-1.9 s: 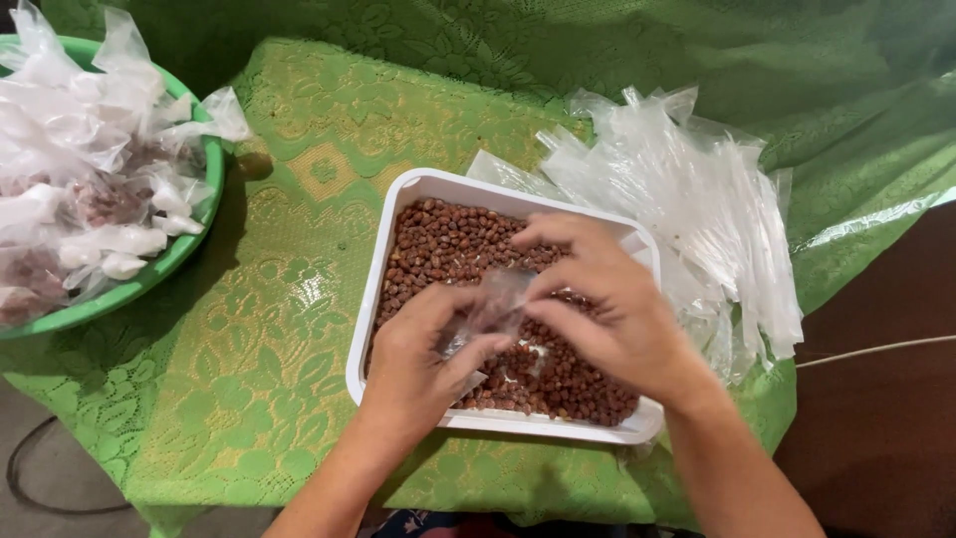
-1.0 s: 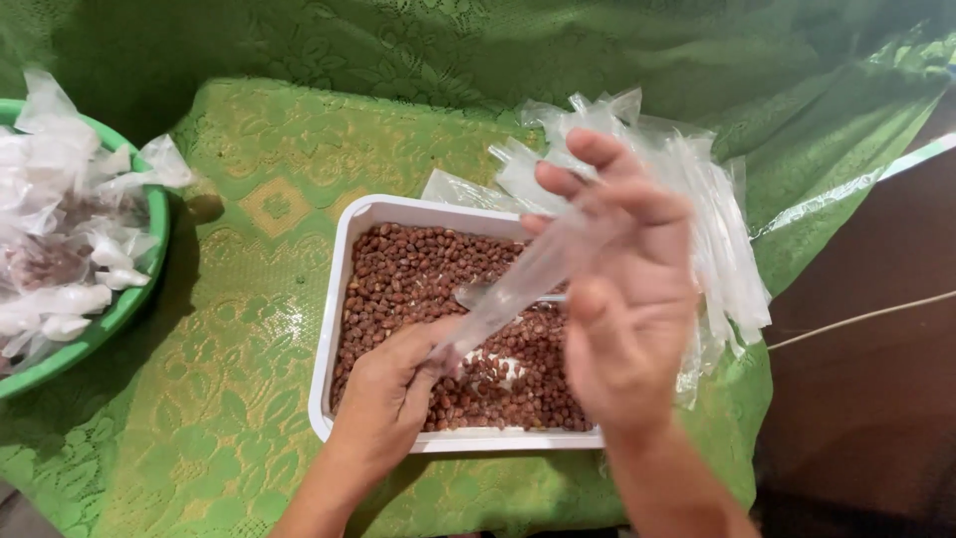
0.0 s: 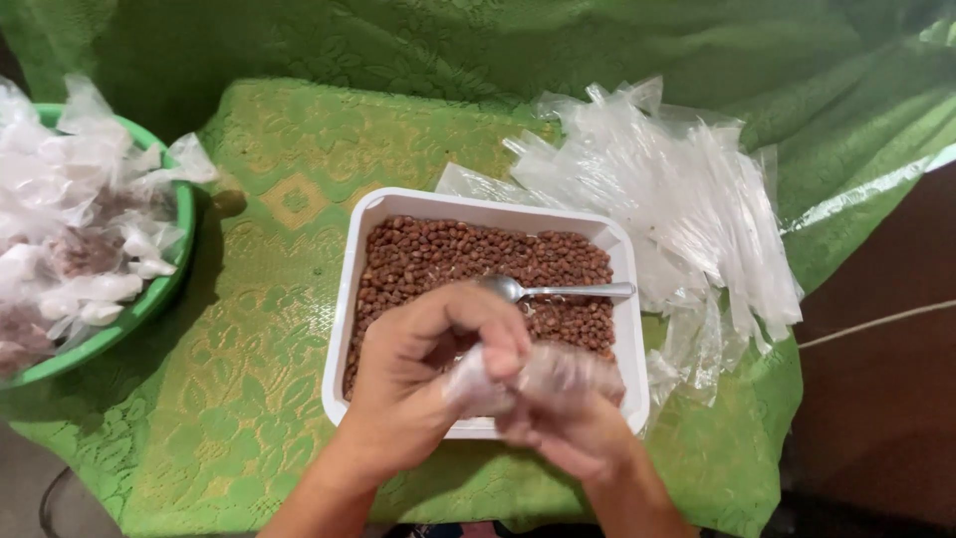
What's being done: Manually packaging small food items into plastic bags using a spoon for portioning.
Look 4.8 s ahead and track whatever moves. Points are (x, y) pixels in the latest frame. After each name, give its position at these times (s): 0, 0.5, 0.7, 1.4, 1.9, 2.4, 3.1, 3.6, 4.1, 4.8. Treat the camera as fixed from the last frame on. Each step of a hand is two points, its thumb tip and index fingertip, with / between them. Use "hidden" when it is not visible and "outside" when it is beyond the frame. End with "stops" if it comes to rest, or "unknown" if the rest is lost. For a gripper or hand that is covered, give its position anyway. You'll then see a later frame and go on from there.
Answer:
narrow clear plastic bag: (505, 377) (488, 305) (494, 294) (487, 314) (484, 327) (513, 340) hidden hidden hidden hidden
left hand: (511, 350)/(506, 352) (494, 317)/(490, 319) (497, 303)/(489, 283) (497, 340)/(490, 329) (471, 342)/(477, 333) (531, 374)/(504, 289) unknown
right hand: (525, 386)/(505, 399) (529, 325)/(537, 282) (490, 324)/(499, 317) (505, 345)/(507, 343) (489, 351)/(491, 342) (522, 348)/(524, 340) (723, 316)/(724, 292) (748, 163)/(738, 157) (724, 149)/(724, 144) (530, 444)/(518, 439)

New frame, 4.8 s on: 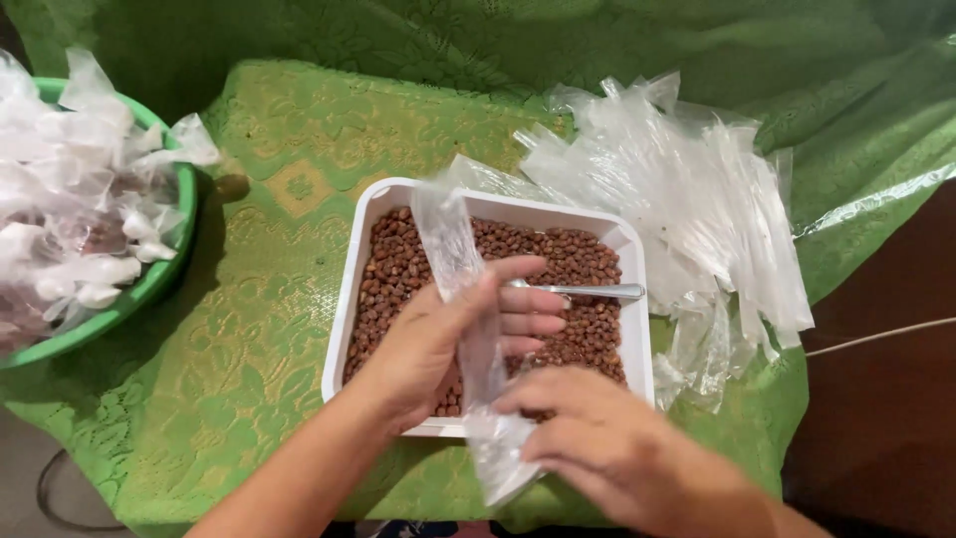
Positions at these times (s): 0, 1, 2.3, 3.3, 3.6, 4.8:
metal spoon: (559, 290) (592, 298) (584, 222) (680, 268) (689, 277) (639, 247)
narrow clear plastic bag: (475, 336) (405, 350) (423, 352) (458, 341) (479, 337) (442, 342)
left hand: (494, 275)/(541, 265) (410, 296)/(442, 295) (437, 325)/(447, 317) (472, 319)/(484, 278) (501, 328)/(498, 267) (451, 329)/(452, 322)
right hand: (531, 458)/(519, 451) (641, 309)/(635, 294) (650, 196)/(630, 185) (778, 241)/(760, 218) (788, 248)/(767, 227) (691, 220)/(671, 218)

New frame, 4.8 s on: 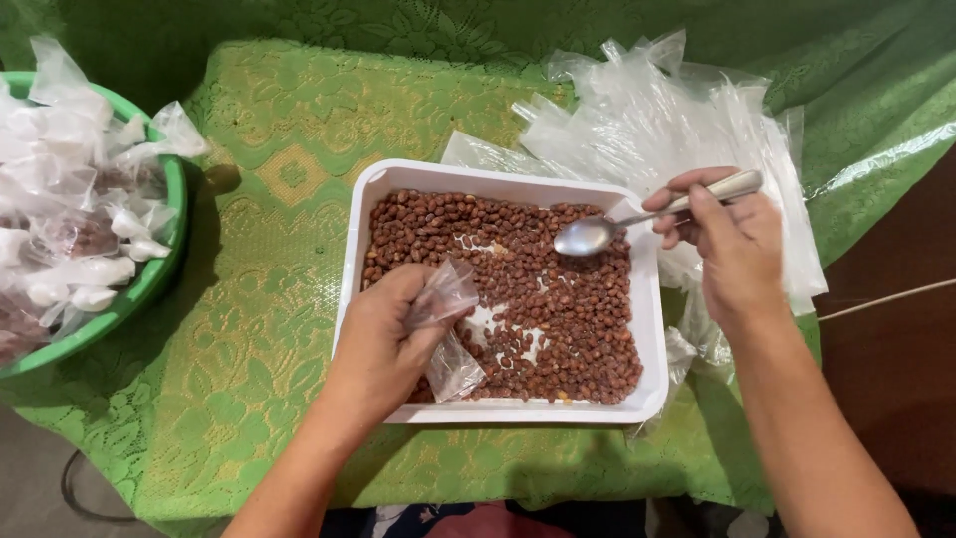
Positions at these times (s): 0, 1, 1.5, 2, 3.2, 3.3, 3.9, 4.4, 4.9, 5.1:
metal spoon: (644, 218) (581, 230) (577, 248) (663, 234) (558, 271) (550, 274) stops
narrow clear plastic bag: (444, 326) (443, 327) (452, 324) (476, 309) (539, 269) (591, 225) (603, 137) (505, 199) (500, 246) (587, 192)
left hand: (453, 312)/(453, 305) (473, 310)/(453, 324) (502, 299)/(477, 308) (523, 281)/(527, 279) (432, 310)/(425, 289) stops
right hand: (698, 187)/(677, 186) (667, 183)/(641, 190) (665, 238)/(620, 221) (807, 248)/(740, 235) (604, 215)/(600, 217) (651, 184)/(656, 184) (903, 120)/(775, 80) (598, 159)/(593, 164) (573, 206)/(561, 209) (679, 139)/(682, 154)

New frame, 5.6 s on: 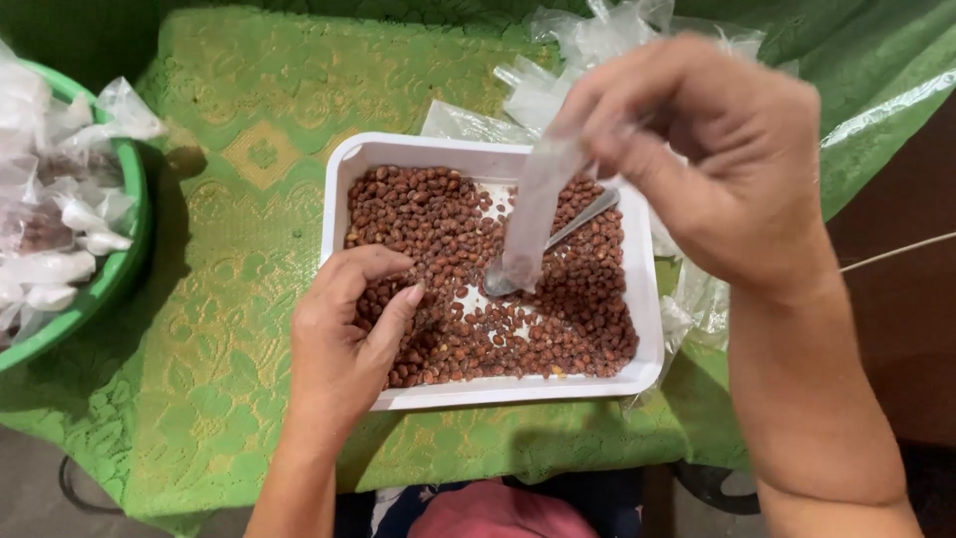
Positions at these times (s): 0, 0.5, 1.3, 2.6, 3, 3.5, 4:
narrow clear plastic bag: (535, 206) (547, 189) (554, 180) (528, 280) (537, 312) (503, 239) (525, 263)
left hand: (414, 286)/(409, 266) (497, 255)/(519, 264) (498, 239)/(497, 268) (516, 237)/(506, 233) (551, 323)/(542, 321) (510, 244)/(507, 225) (525, 283)/(530, 277)
right hand: (569, 133)/(569, 143) (653, 180)/(646, 173) (593, 195)/(620, 129) (582, 345)/(580, 378) (586, 276)/(578, 302) (506, 277)/(519, 264) (541, 270)/(542, 266)

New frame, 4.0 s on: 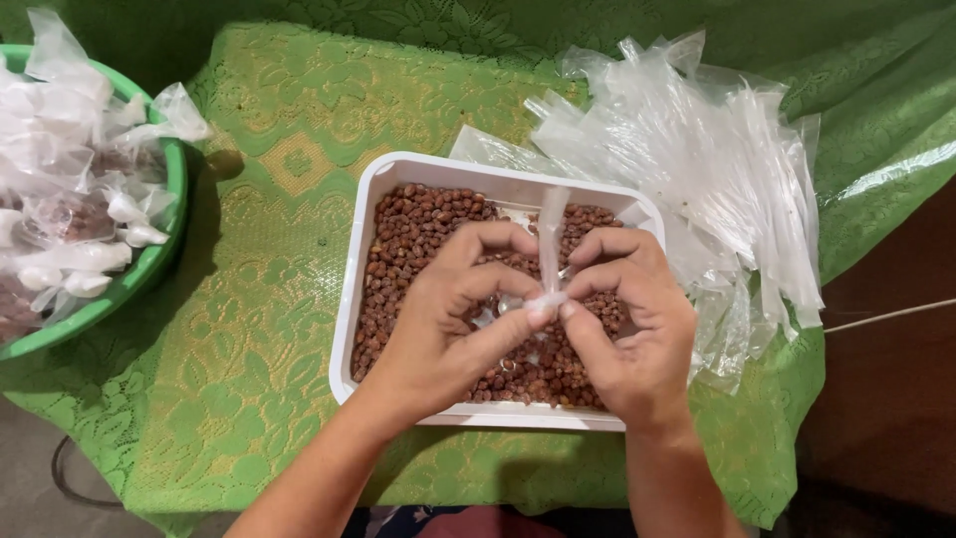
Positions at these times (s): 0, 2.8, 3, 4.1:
left hand: (547, 312)/(552, 306) (209, 150)/(231, 167) (387, 369)/(370, 303) (482, 268)/(550, 261)
right hand: (562, 300)/(563, 296) (833, 224)/(867, 177) (817, 177)/(812, 155) (572, 432)/(514, 415)

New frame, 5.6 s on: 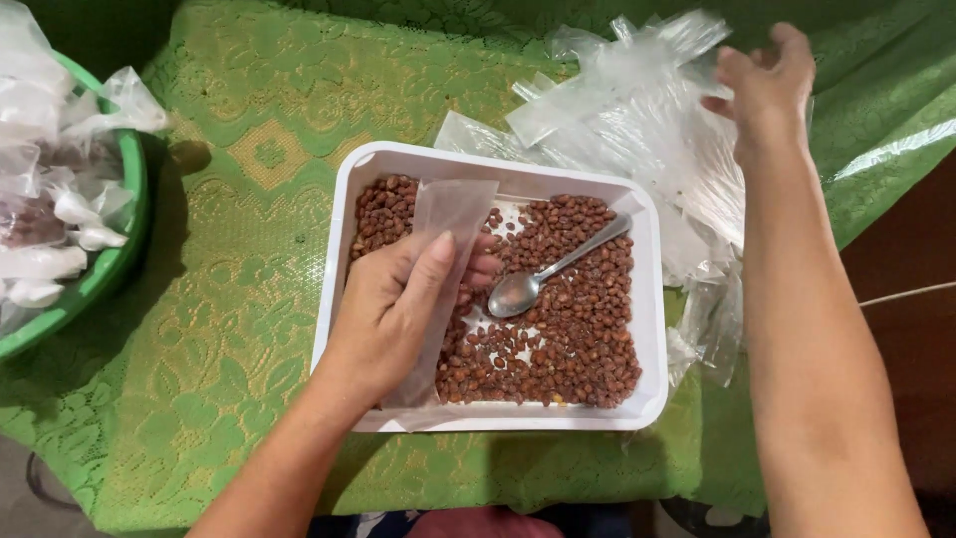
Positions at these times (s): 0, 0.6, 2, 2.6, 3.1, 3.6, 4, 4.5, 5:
metal spoon: (554, 267) (555, 270) (670, 238) (600, 258) (613, 254) (542, 308) (662, 222) (658, 232) (517, 321)
narrow clear plastic bag: (436, 287) (446, 294) (473, 310) (464, 306) (448, 299) (446, 296) (461, 300) (455, 300) (456, 309)
left hand: (448, 244)/(493, 250) (480, 282)/(468, 282) (456, 298)/(486, 272) (482, 312)/(513, 273) (484, 286)/(495, 281) (487, 286)/(488, 270) (467, 301)/(486, 291) (476, 294)/(495, 288) (489, 307)/(495, 317)
right hand: (726, 55)/(784, 28) (574, 262)/(585, 261) (727, 235)/(702, 219) (673, 249)/(681, 236) (677, 229)/(695, 254) (564, 296)/(571, 294) (721, 214)/(719, 199) (694, 236)/(719, 212) (485, 286)/(473, 302)

